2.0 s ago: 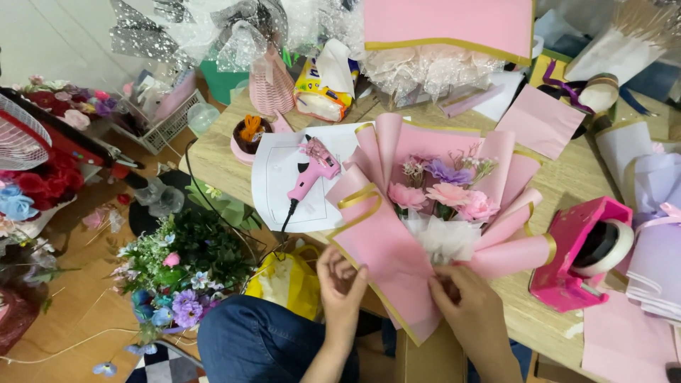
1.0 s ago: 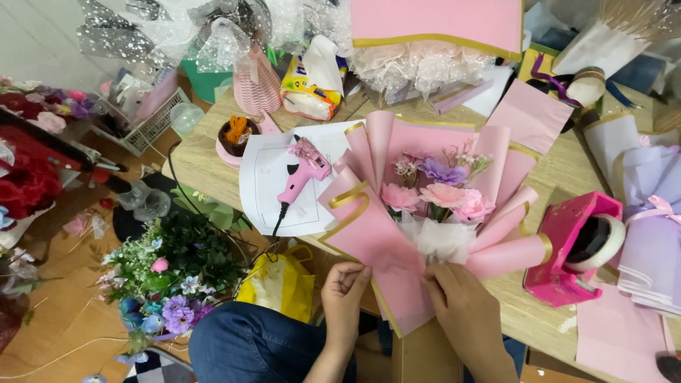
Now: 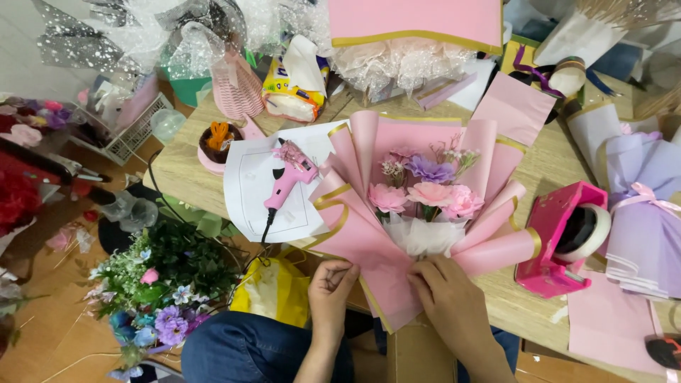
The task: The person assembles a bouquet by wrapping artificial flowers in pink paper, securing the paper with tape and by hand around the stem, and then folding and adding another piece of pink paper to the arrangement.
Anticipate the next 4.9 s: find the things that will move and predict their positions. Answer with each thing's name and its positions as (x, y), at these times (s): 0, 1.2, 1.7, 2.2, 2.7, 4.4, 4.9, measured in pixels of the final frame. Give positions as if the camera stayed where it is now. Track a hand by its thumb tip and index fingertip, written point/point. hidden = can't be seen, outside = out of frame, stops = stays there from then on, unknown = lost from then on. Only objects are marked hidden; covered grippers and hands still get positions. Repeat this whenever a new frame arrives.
pink-wrapped flower bouquet with cardboard stem: (426, 216) (416, 221) (416, 226) (413, 225) (414, 219) hidden hidden

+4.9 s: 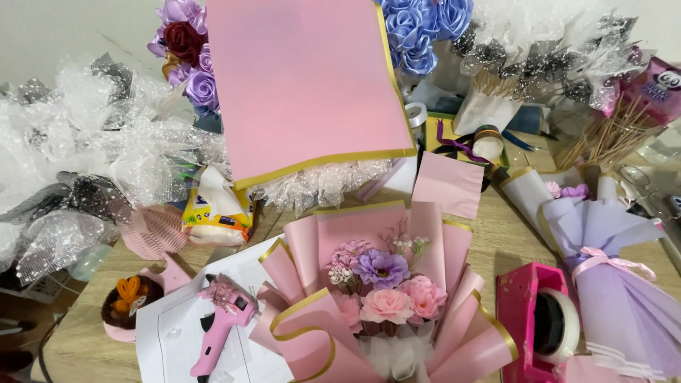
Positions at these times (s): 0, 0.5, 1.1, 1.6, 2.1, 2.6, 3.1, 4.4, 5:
pink wrapping paper sheet with gold edge: hidden (330, 343) outside outside outside outside outside outside outside
pink-wrapped flower bouquet with cardboard stem: hidden (386, 323) (386, 323) (386, 323) (386, 323) (386, 323) (386, 323) (464, 246) (458, 227)

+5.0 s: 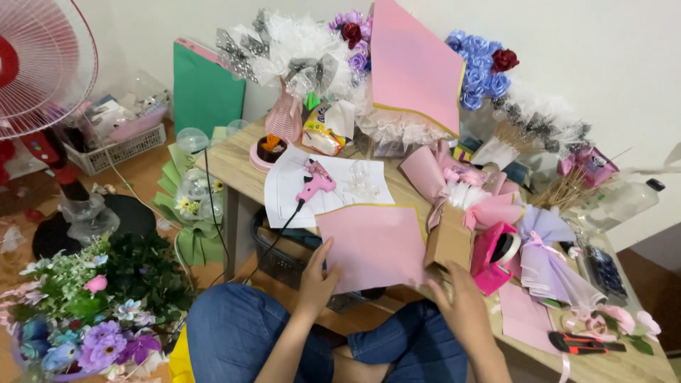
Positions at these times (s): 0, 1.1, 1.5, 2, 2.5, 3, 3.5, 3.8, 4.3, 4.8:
pink wrapping paper sheet with gold edge: (372, 247) (376, 239) (383, 237) (382, 236) (383, 235) (384, 233) (379, 235) (379, 232) stops
left hand: (339, 266)/(332, 238) (408, 299)/(397, 256) (368, 271)/(366, 243) (417, 290)/(407, 250) (365, 260)/(367, 235) (356, 252)/(358, 237) (356, 254)/(360, 238) (357, 250)/(359, 239) (356, 248)/(359, 237) (358, 234)/(360, 225)
right hand: (427, 287)/(440, 265) (390, 266)/(404, 247) (390, 259)/(407, 246) (391, 266)/(407, 246) (389, 262)/(408, 247) (344, 255)/(355, 223) (371, 262)/(381, 231) (378, 263)/(393, 229) (378, 262)/(393, 227) (379, 256)/(394, 227)

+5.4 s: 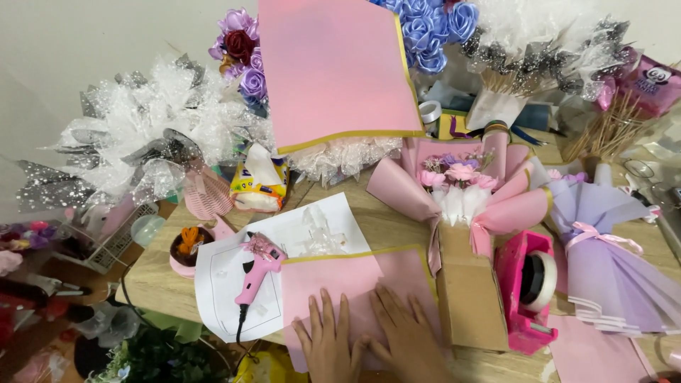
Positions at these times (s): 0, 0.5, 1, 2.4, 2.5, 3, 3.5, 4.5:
pink wrapping paper sheet with gold edge: (360, 306) (358, 309) (357, 311) (380, 311) (388, 296) (463, 279) (384, 314) (357, 354)
left hand: (368, 336)/(343, 296) (333, 331)/(320, 300) (331, 334)/(318, 305) (336, 338)/(333, 317) (351, 327)/(343, 301) (373, 301)/(350, 272) outside/(335, 371) outside/(341, 377)
right hand: (367, 340)/(373, 295) (366, 337)/(373, 294) (337, 362)/(355, 303) (432, 340)/(425, 319) (440, 341)/(434, 319) (465, 356)/(468, 321) (420, 372)/(417, 351) outside

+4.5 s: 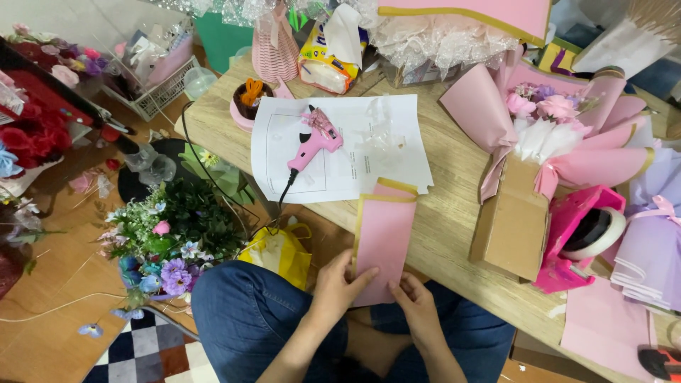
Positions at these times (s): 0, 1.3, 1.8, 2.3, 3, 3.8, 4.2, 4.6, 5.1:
pink wrapping paper sheet with gold edge: (383, 243) (371, 284) (361, 276) (366, 279) (353, 286) (390, 273) (386, 271) (380, 272) (379, 270)
left hand: (376, 270)/(365, 254) (347, 241)/(353, 238) (329, 230)/(333, 229) (339, 242)/(337, 225) (334, 234)/(327, 226) (340, 263)/(334, 227) (391, 286)/(387, 276) (382, 265)/(376, 255) (383, 265)/(377, 258)
right hand: (391, 283)/(387, 272) (395, 295)/(389, 279) (395, 289)/(388, 272) (403, 282)/(394, 267) (387, 305)/(379, 275) (418, 288)/(417, 265) (412, 288)/(411, 266) (408, 297)/(421, 276) (419, 296)/(414, 290)

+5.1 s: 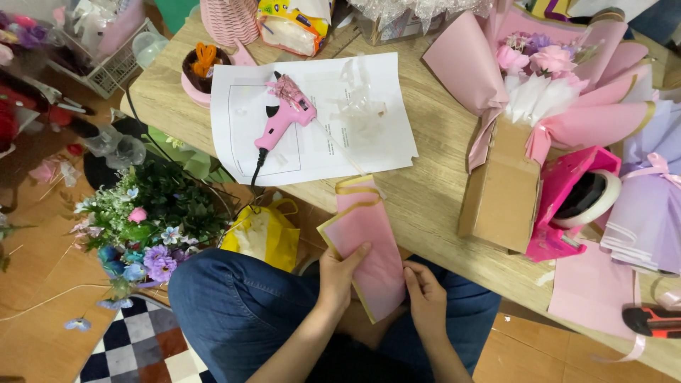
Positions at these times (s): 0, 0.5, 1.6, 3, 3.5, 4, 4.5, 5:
pink wrapping paper sheet with gold edge: (365, 248) (361, 248) (364, 238) (357, 229) (349, 229) (346, 228) (354, 227) (363, 229)
left hand: (368, 244)/(362, 236) (367, 246)/(359, 239) (370, 268)/(361, 262) (373, 262)/(360, 252) (371, 265)/(362, 260) (370, 262)/(363, 255) (373, 261)/(350, 235) (347, 249)/(335, 235)
right hand: (407, 271)/(402, 265) (393, 277)/(393, 274) (382, 268)/(383, 264) (378, 266)/(379, 258) (376, 268)/(378, 261) (375, 269)/(376, 260) (384, 264)/(383, 262) (391, 263)/(390, 261)

